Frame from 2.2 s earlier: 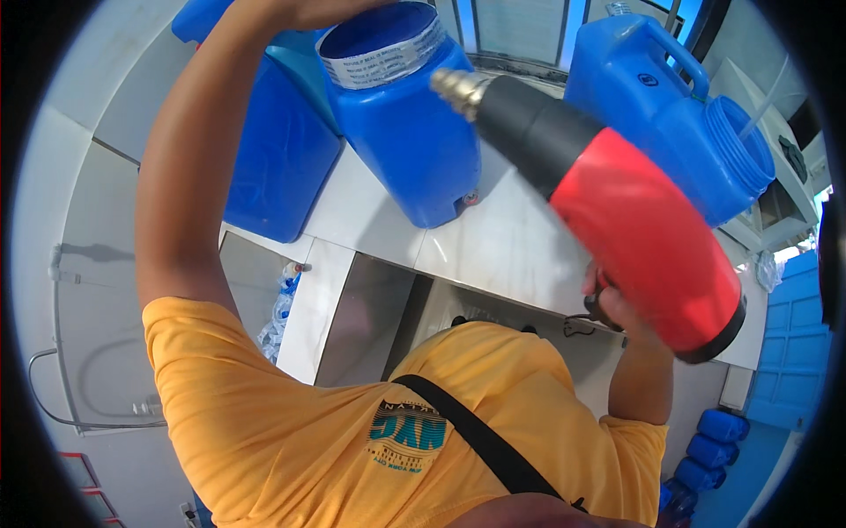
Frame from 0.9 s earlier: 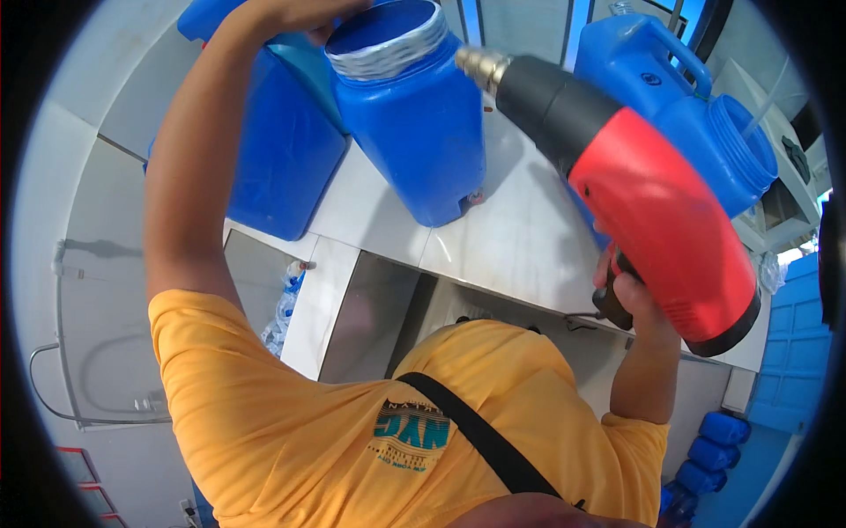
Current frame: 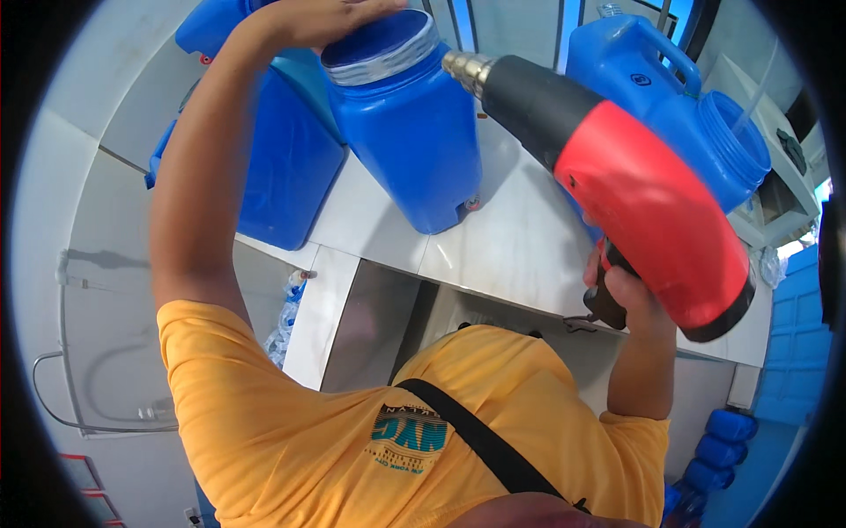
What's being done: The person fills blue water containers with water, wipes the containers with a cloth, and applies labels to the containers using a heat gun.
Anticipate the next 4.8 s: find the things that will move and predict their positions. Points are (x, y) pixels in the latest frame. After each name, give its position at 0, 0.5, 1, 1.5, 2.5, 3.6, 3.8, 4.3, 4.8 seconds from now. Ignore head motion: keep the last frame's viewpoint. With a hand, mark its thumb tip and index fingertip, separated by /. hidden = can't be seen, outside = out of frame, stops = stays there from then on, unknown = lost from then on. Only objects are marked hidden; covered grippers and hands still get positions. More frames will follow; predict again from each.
red and black heat gun: (628, 198) (818, 294) (770, 103) (784, 133) stops
blue water container with sealed lid: (407, 129) (402, 126) (410, 120) (402, 117) (405, 122) (402, 120) (410, 125) (481, 285) (468, 356)
left hand: (400, 4)/(379, 19) outside/(443, 15) (415, 31)/(406, 28) (403, 34)/(393, 25) (438, 49)/(376, 9) (347, 25)/(363, 1) (364, 28)/(347, 28) (384, 133)/(355, 139) (471, 418)/(482, 397)
right hand: (597, 272)/(603, 222) (790, 342)/(788, 266) (775, 130)/(781, 127) (702, 117)/(694, 109) (669, 139)/(665, 136) (695, 303)/(689, 304) (681, 335)/(676, 336) (527, 350)/(515, 337) (551, 374)/(538, 364)

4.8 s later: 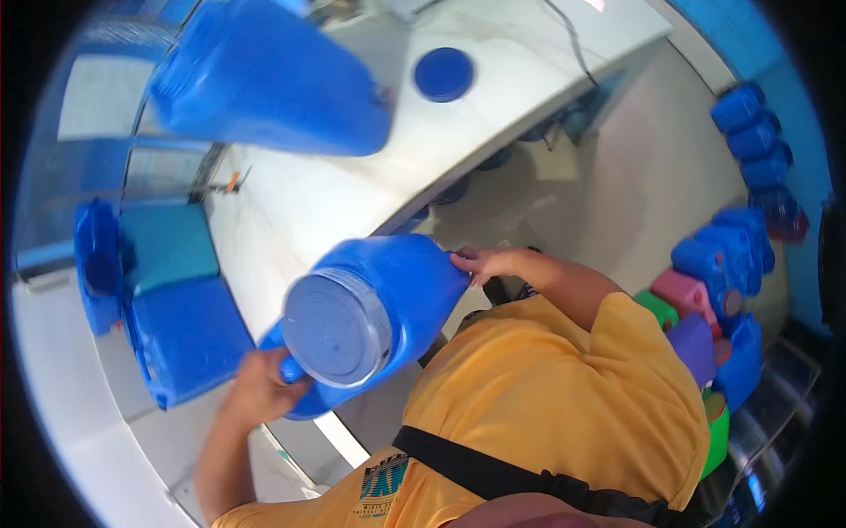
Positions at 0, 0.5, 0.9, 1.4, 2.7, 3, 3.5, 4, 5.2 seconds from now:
blue water container with sealed lid: (364, 317) (493, 279) (586, 178) (684, 94) stops
blue container with red lid: hidden (735, 364) (735, 364) (735, 364) (741, 380) (778, 354) (757, 334) (751, 330) (751, 330)
blue jerrycan with blue lid: hidden hidden hidden hidden hidden (748, 390) (748, 390) (751, 363) hidden
blue jerrycan with blue lid: hidden hidden hidden hidden hidden (623, 377) (623, 377) (623, 377) (738, 384)
left hand: (315, 377)/(313, 357) (495, 295)/(482, 280) (602, 179)/(591, 175) (614, 130)/(611, 128) (772, 210)/(772, 213) (768, 183)/(767, 183) (776, 154)/(775, 154) (789, 208)/(789, 211) unknown
right hand: (452, 262)/(456, 258) (716, 344)/(717, 345) (695, 354)/(693, 356) (704, 285)/(703, 285) (737, 354)/(733, 358) (776, 336)/(770, 344) (759, 322)/(751, 332) (725, 354)/(716, 368) (748, 389)/(737, 402)

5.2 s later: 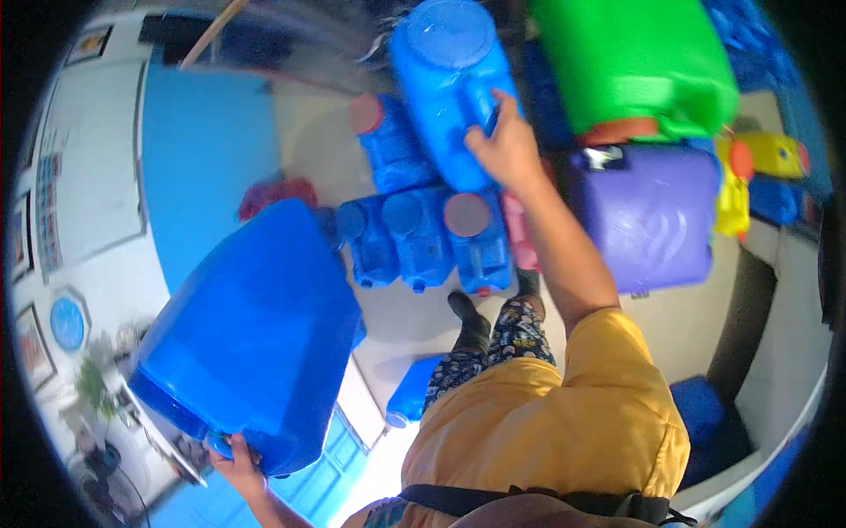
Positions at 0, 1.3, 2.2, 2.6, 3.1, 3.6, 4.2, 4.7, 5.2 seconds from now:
blue jerrycan with blue lid: (453, 92) outside stops

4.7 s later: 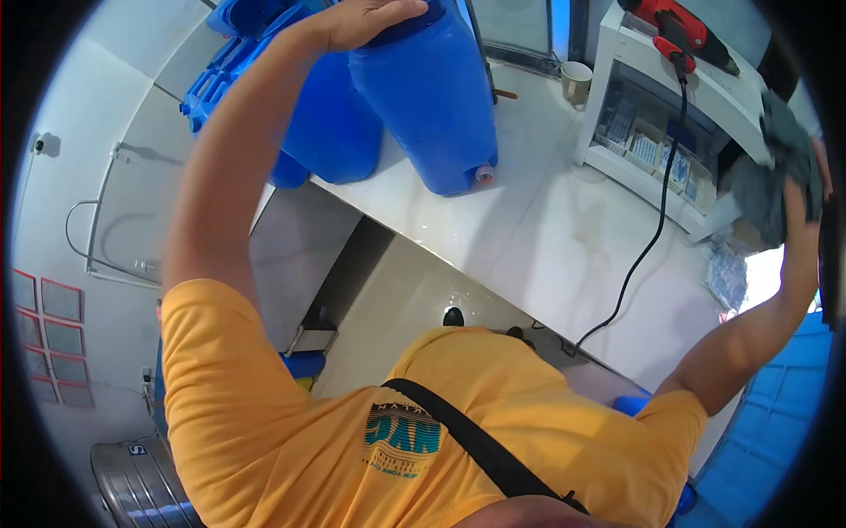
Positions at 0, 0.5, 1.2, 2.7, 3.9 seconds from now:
wide-mouth blue water container: (430, 99) (443, 100) (443, 196) (445, 119) (411, 120)
dark blue round lid: (399, 24) (403, 35) (403, 35) (403, 35) (399, 66)
grey cloth: (718, 206) (631, 385) (362, 110) (362, 20) (481, 127)
left hand: (428, 12)/outside outside outside (408, 9)/outside (464, 29)/(420, 1)

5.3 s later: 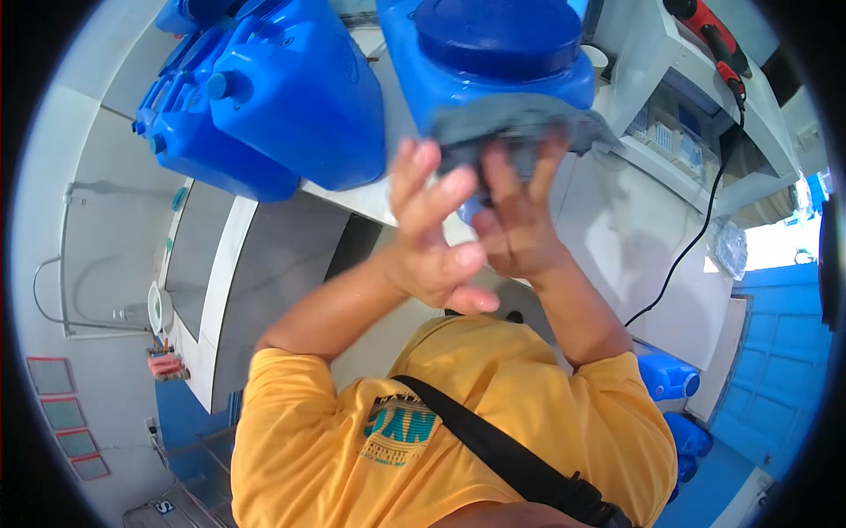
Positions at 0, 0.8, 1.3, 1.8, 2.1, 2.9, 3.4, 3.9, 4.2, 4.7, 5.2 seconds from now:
wide-mouth blue water container: (489, 86) (496, 107) (488, 111) (503, 134) stops
grey cloth: (516, 129) (392, 96) (387, 54) (411, 147) (440, 166) (671, 384) (653, 463) (636, 487) (567, 447) (602, 470) (597, 436)
left hand: (490, 289)/(464, 208) (406, 79)/(424, 74) (412, 80)/(411, 62) (458, 162)/(456, 135) (461, 172)/(473, 166) (475, 353)/(480, 329) (577, 464)/(624, 428) (585, 445)/(568, 449) (611, 440)/(590, 452) (595, 456)/(610, 445) (606, 437)/(597, 445)
right hand: (495, 198)/(511, 135) (561, 147)/(611, 110) (567, 148)/(616, 111) (537, 227)/(538, 209) (531, 246)/(506, 231) (764, 405)/(788, 389) unknown

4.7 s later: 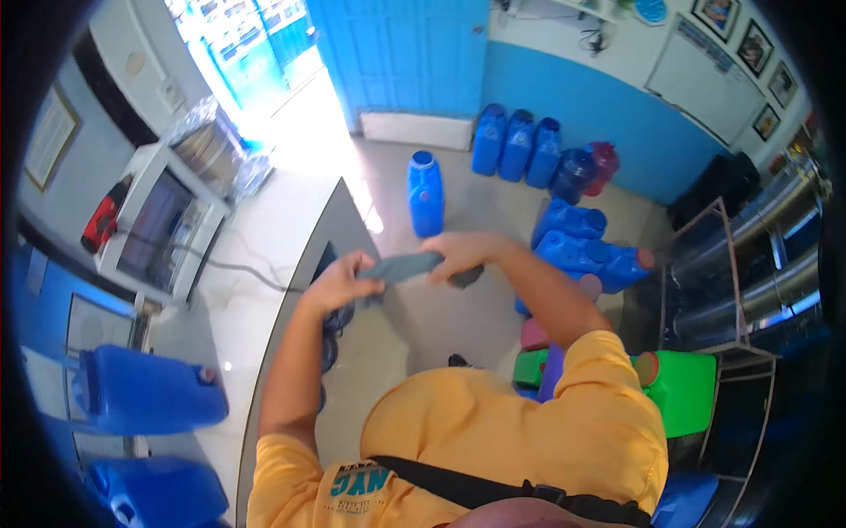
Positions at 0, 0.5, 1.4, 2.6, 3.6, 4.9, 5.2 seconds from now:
wide-mouth blue water container: (148, 391) (148, 391) (148, 391) (148, 391) (148, 391) (136, 391) (124, 380)
grey cloth: (410, 268) (372, 292) (415, 221) (400, 255) (382, 247) (154, 157) (154, 157)
left hand: (382, 288)/(376, 273) (360, 284)/(387, 284) (434, 230)/(426, 227) (417, 252)/(399, 259) (334, 275)/(317, 235) (88, 377)/(75, 387) (74, 372)/(61, 361)
right hand: (428, 278)/(422, 267) (406, 294)/(400, 262) (430, 209)/(423, 203) (395, 235)/(375, 234) (372, 244)/(369, 234) (160, 233)/(159, 229) (171, 271)/(170, 271)

